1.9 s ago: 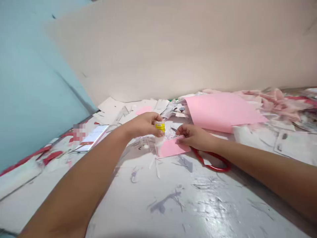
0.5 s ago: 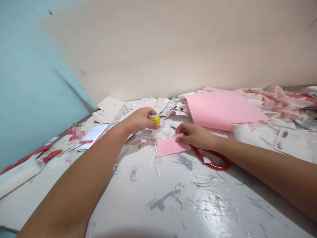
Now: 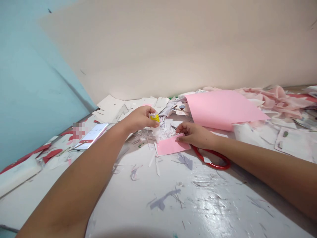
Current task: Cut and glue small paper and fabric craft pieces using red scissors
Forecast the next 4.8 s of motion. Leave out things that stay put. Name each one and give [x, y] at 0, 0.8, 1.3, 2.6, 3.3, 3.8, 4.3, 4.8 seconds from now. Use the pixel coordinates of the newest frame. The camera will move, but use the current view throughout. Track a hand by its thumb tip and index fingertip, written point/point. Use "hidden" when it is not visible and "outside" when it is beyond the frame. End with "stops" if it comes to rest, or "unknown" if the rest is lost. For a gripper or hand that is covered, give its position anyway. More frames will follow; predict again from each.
small glue bottle with yellow label: [156, 122] [157, 120] [158, 120] [167, 119] [171, 118] [175, 123] [177, 125] [178, 128]
left hand: [159, 124]/[156, 115] [160, 123]/[157, 114] [162, 123]/[159, 113] [171, 120]/[165, 111] [175, 119]/[168, 111] [180, 124]/[173, 115] [181, 128]/[174, 117] [182, 130]/[176, 119]
right hand: [178, 140]/[177, 135] [181, 131]/[178, 131] [182, 131]/[179, 131] [182, 129]/[178, 130] [182, 117]/[178, 126] [181, 118]/[180, 128] stops

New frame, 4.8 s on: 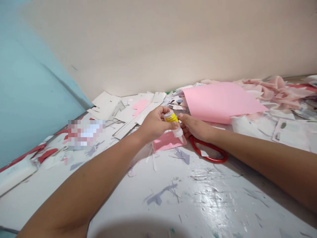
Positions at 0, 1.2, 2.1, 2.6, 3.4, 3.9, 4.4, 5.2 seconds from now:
small glue bottle with yellow label: [174, 122] [168, 124] [162, 125] [159, 126] [156, 124] [152, 116] [148, 109] [148, 110]
left hand: [178, 125]/[172, 114] [172, 126]/[168, 115] [166, 128]/[164, 117] [162, 129]/[161, 118] [159, 127]/[159, 116] [157, 118]/[156, 107] [153, 106]/[150, 102] [154, 108]/[150, 102]
right hand: [177, 114]/[176, 124] [178, 115]/[174, 123] [174, 122]/[175, 125] [174, 122]/[175, 125] [174, 122]/[175, 125] stops

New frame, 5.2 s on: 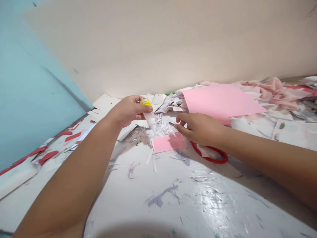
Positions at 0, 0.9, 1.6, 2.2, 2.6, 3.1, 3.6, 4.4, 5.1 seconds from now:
small glue bottle with yellow label: [149, 112] [163, 120] [172, 122] [173, 123] [185, 106] [202, 87] [189, 112] [190, 110] [190, 110]
floral fabric piece: hidden hidden hidden hidden hidden hidden hidden [151, 117] [167, 135]
left hand: [155, 110]/[150, 105] [167, 120]/[161, 111] [168, 119]/[171, 110] [163, 140]/[166, 132] [161, 139]/[168, 129] [148, 115]/[150, 109] [135, 118]/[137, 114] [146, 114]/[151, 109] [156, 132]/[161, 127]
right hand: [176, 124]/[179, 126] [177, 127]/[177, 125] [172, 131]/[170, 118] [174, 134]/[174, 123] [183, 115]/[180, 93] [204, 92]/[212, 78] [184, 121]/[185, 111] [188, 112]/[190, 90] [176, 128]/[179, 129]

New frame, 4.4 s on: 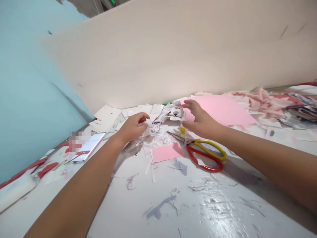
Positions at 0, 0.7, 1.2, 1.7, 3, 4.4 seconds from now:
floral fabric piece: [149, 128] [165, 145] [166, 150] [166, 152] [166, 153] [161, 155]
left hand: [145, 125]/[149, 120] [154, 142]/[158, 137] [155, 149]/[155, 144] [155, 151]/[155, 146] [156, 152]/[155, 144] [155, 153]/[149, 151]
right hand: [183, 123]/[184, 103] [172, 138]/[176, 139] [176, 144]/[180, 145] [176, 145]/[181, 147] [179, 146]/[179, 144] [171, 154]/[167, 157]

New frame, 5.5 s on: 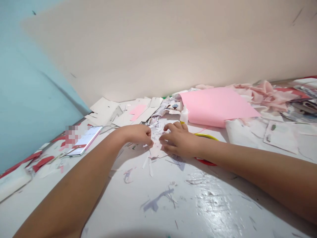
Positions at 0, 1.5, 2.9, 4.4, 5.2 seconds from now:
floral fabric piece: [157, 149] [160, 122] [160, 135] stops
left hand: [153, 146]/[147, 142] [152, 113]/[144, 109] [151, 133]/[145, 129] [149, 133]/[142, 128] [148, 132]/[142, 128]
right hand: [163, 147]/[163, 145] [167, 128]/[166, 121] [168, 123]/[172, 130] stops

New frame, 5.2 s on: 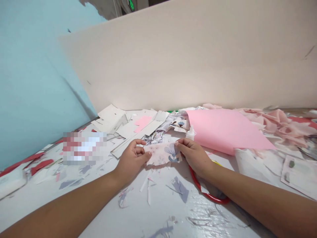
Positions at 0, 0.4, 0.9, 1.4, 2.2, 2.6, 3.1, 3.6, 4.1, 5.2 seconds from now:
small pink paper rectangle: hidden hidden hidden hidden hidden hidden [162, 157] [163, 151] hidden hidden
floral fabric piece: [162, 153] [160, 151] [161, 150] [161, 150] [162, 153] [161, 155] [162, 165] [161, 158] [159, 163] [162, 171]
left hand: [152, 152]/[146, 145] [151, 150]/[145, 144] [152, 152]/[144, 144] [156, 158]/[148, 146] [157, 161]/[149, 147] [156, 160]/[149, 148] [144, 161]/[149, 166] [152, 161]/[152, 158] [154, 156]/[150, 158] [158, 163]/[157, 152]
right hand: [175, 143]/[178, 150] [173, 144]/[174, 145] [171, 150]/[174, 147] [168, 155]/[170, 145] [166, 161]/[169, 148] [167, 157]/[171, 151] [182, 154]/[176, 155] [177, 154]/[177, 154] [170, 154]/[173, 154] [168, 156]/[171, 156]

